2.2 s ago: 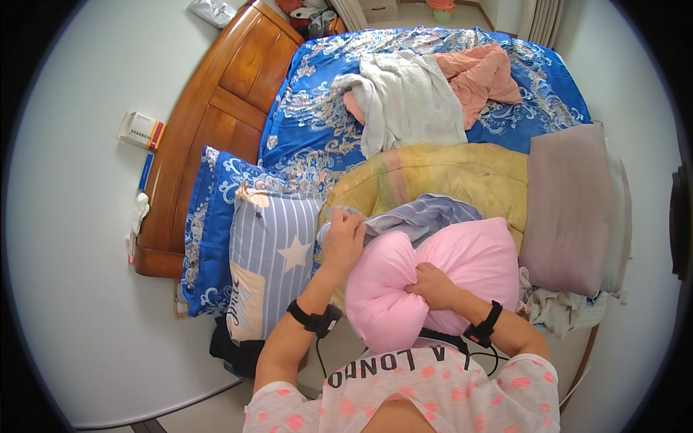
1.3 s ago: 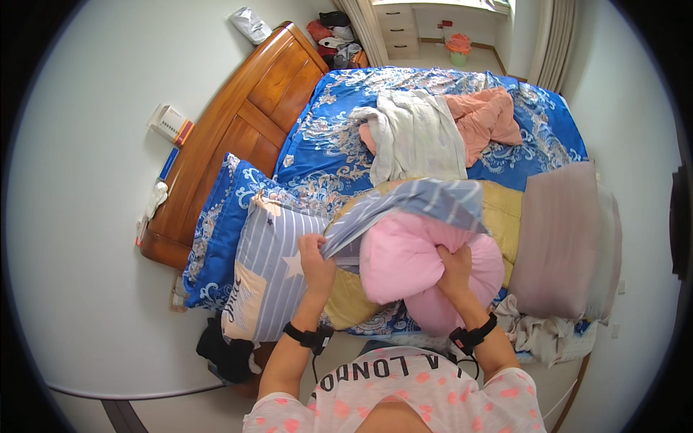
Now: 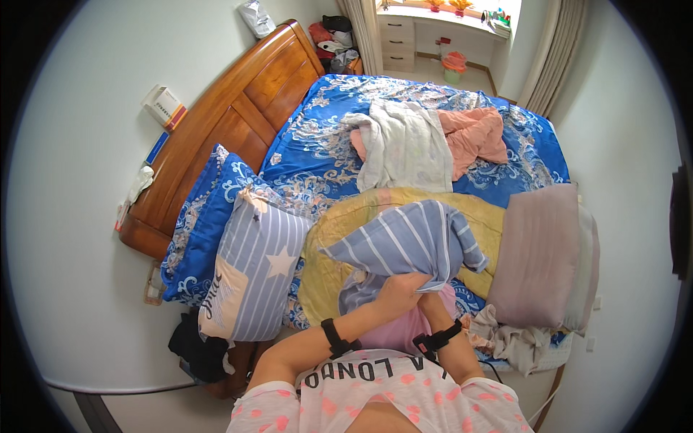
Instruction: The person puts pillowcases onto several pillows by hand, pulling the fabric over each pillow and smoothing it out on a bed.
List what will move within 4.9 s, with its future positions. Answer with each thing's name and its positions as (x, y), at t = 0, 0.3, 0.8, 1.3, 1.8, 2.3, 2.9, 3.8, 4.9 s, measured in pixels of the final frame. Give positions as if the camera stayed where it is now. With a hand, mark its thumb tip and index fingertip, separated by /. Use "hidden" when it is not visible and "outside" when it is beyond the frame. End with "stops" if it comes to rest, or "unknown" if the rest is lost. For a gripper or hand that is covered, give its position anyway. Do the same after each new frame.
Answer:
pink pillow insert: (406, 319) (398, 311) (398, 326) (418, 309) (422, 313) (419, 312) (425, 317) (404, 327) (422, 311)
blue striped pillowcase: (403, 244) (397, 230) (398, 249) (369, 246) (379, 252) (366, 251) (379, 272) (408, 258) (385, 263)
left hand: (421, 289)/(428, 276) (396, 268)/(402, 251) (419, 281)/(423, 269) (410, 259)/(419, 225) (378, 285)/(381, 277) (410, 290)/(417, 279) (395, 257)/(401, 223) (359, 264)/(352, 234) (373, 277)/(383, 228)
right hand: (401, 275)/(416, 258) (395, 268)/(405, 266) (389, 273)/(395, 260) (366, 282)/(369, 264) (375, 288)/(377, 268) (368, 289)/(373, 266) (366, 289)/(372, 266) (415, 272)/(419, 265) (371, 287)/(378, 266)

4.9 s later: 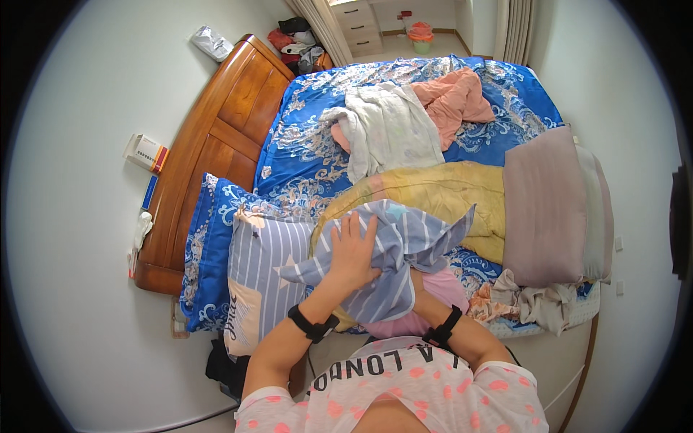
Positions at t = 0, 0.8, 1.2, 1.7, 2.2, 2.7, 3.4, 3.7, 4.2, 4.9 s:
pink pillow insert: (433, 292) (398, 297) (402, 297) (404, 283) (414, 282) (408, 276) (400, 268) (403, 251) (403, 251) (406, 260)
blue striped pillowcase: (384, 251) (354, 225) (369, 224) (367, 217) (385, 224) (371, 232) (362, 233) (347, 235) (337, 278) (330, 271)
left hand: (376, 267)/(374, 216) (398, 255)/(412, 236) (389, 275)/(401, 261) (374, 271)/(362, 244) (374, 292)/(376, 286) (372, 301)/(373, 298) (369, 304)/(368, 301) (391, 298)/(390, 300) (409, 297)/(411, 296) (362, 265)/(361, 260)
right hand: (379, 276)/(382, 254) (389, 268)/(394, 262) (405, 253)/(407, 246) (419, 252)/(420, 252) (440, 240)/(442, 239) (415, 255)/(432, 233) (417, 286)/(433, 263) (425, 256)/(423, 245) (406, 269)/(394, 256) (410, 286)/(393, 267)

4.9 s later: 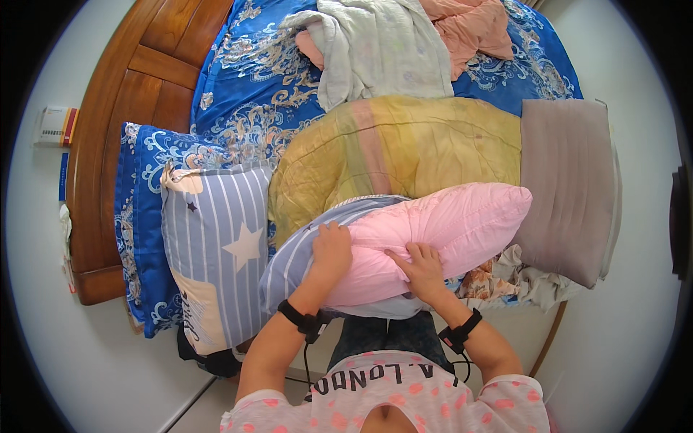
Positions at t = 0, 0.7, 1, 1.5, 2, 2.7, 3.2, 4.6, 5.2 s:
pink pillow insert: (406, 238) (419, 247) (438, 247) (438, 235) (420, 239) (411, 232) (390, 231) (362, 229) (357, 217)
blue striped pillowcase: (298, 254) (317, 248) (334, 250) (331, 237) (335, 228) (291, 230) (287, 234) (263, 215) (269, 201)
left hand: (343, 242)/(341, 235) (337, 224)/(338, 218) (389, 234)/(388, 228) (389, 241)/(391, 232) (382, 234)/(384, 224) (424, 298)/(419, 261) (416, 320)/(433, 308) (372, 272)/(388, 255) (371, 250)/(382, 241)
right hand: (410, 273)/(389, 252) (412, 281)/(399, 272) (403, 279)/(394, 271) (422, 260)/(425, 233) (472, 246)/(489, 226) (457, 267)/(459, 255) (438, 246)/(430, 234) (426, 239)/(419, 217) (389, 273)/(391, 254)

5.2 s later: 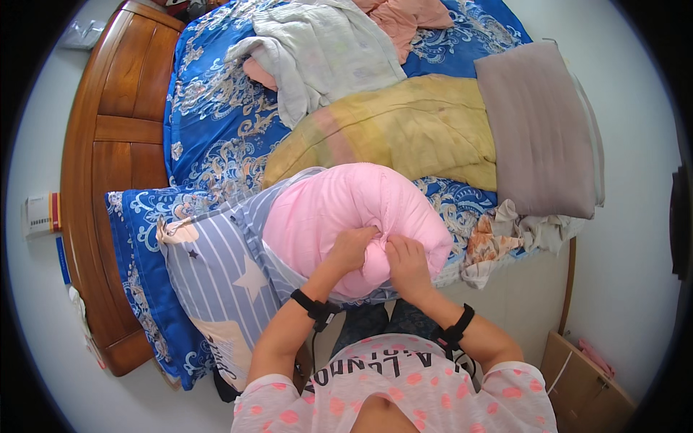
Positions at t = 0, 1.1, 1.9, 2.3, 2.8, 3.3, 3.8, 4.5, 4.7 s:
pink pillow insert: (349, 219) (344, 228) (319, 256) (345, 262) (371, 275) (390, 273) (387, 242) (418, 222) (421, 221)
blue striped pillowcase: (263, 227) (405, 254) (378, 226) (378, 204) (325, 200) (337, 207) (403, 220) (349, 230) (350, 228)
left hand: (370, 246)/(378, 234) (336, 243)/(333, 222) (298, 288)/(302, 274) (331, 298)/(341, 284) (385, 329)/(402, 308) (419, 315)/(435, 296) (377, 267)/(387, 248) (424, 244)/(435, 225) (431, 240)/(442, 219)
right hand: (392, 262)/(389, 243) (437, 236)/(448, 218) (400, 228)/(407, 222) (413, 217)/(415, 207) (402, 203)/(401, 198) (418, 236)/(416, 228) (437, 257)/(438, 248) (462, 241)/(450, 239) (462, 246)/(446, 248)

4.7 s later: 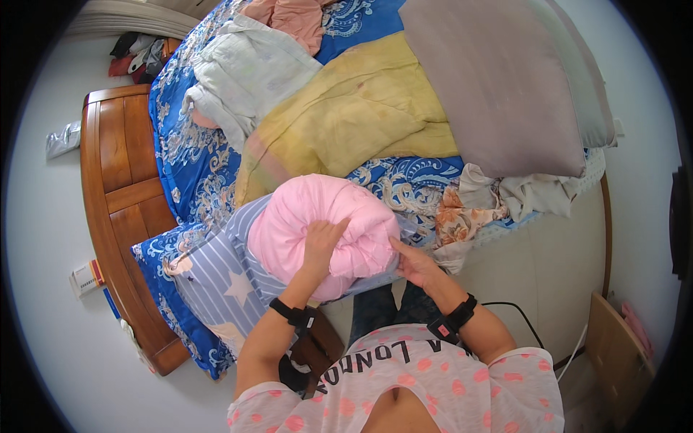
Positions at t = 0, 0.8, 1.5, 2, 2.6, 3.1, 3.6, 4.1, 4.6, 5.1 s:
pink pillow insert: (322, 227) (328, 224) (332, 225) (329, 236) (325, 254) (316, 250) (312, 249) (301, 256) (305, 244) (312, 236)
blue striped pillowcase: (260, 247) (262, 228) (262, 233) (262, 233) (307, 212) (303, 209) (295, 209) (307, 215) (311, 202) (314, 196)
left hand: (341, 242)/(348, 219) (359, 237)/(366, 225) (378, 236)/(382, 227) (377, 263)/(380, 258) (365, 290)/(374, 277) (366, 282)/(379, 260) (385, 274)/(391, 263) (378, 248)/(379, 239) (381, 240)/(384, 222) (378, 249)/(392, 219)
right hand: (390, 240)/(384, 240) (385, 259)/(391, 248) (385, 248)/(389, 244) (402, 241)/(405, 246) (390, 239)/(391, 235) (369, 230)/(371, 227) (353, 216)/(355, 209) (369, 238)/(369, 233) (368, 224)/(366, 211) (401, 235)/(406, 231)

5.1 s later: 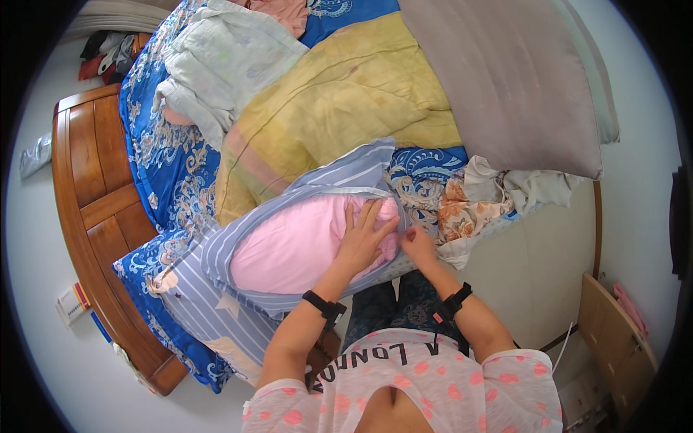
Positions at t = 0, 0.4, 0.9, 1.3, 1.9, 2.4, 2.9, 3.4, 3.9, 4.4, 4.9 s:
pink pillow insert: (309, 242) (316, 237) (315, 230) (334, 230) (336, 252) (355, 323) outside (280, 356) (268, 309) (271, 282) (298, 262)
blue striped pillowcase: (305, 195) (308, 191) (311, 183) (305, 184) (296, 216) (324, 253) outside (215, 317) (206, 303) (214, 278) (231, 258)
left hand: (381, 251)/(396, 219) (382, 259)/(395, 244) (381, 251)/(387, 244) (347, 198)/(349, 187) (353, 206)/(352, 200) (353, 297)/(332, 289) (230, 420)/(230, 413) (261, 347)/(261, 334) (246, 336)/(251, 335) (244, 312)/(247, 315) (257, 298)/(260, 302)
right hand: (403, 233)/(408, 229) (405, 235)/(403, 241) (400, 236)/(402, 245) (387, 196)/(406, 174) (391, 231)/(401, 214) (399, 272)/(395, 255) outside (280, 368)/(250, 372) (284, 332)/(266, 330) (278, 313)/(271, 311) (304, 299)/(291, 292)

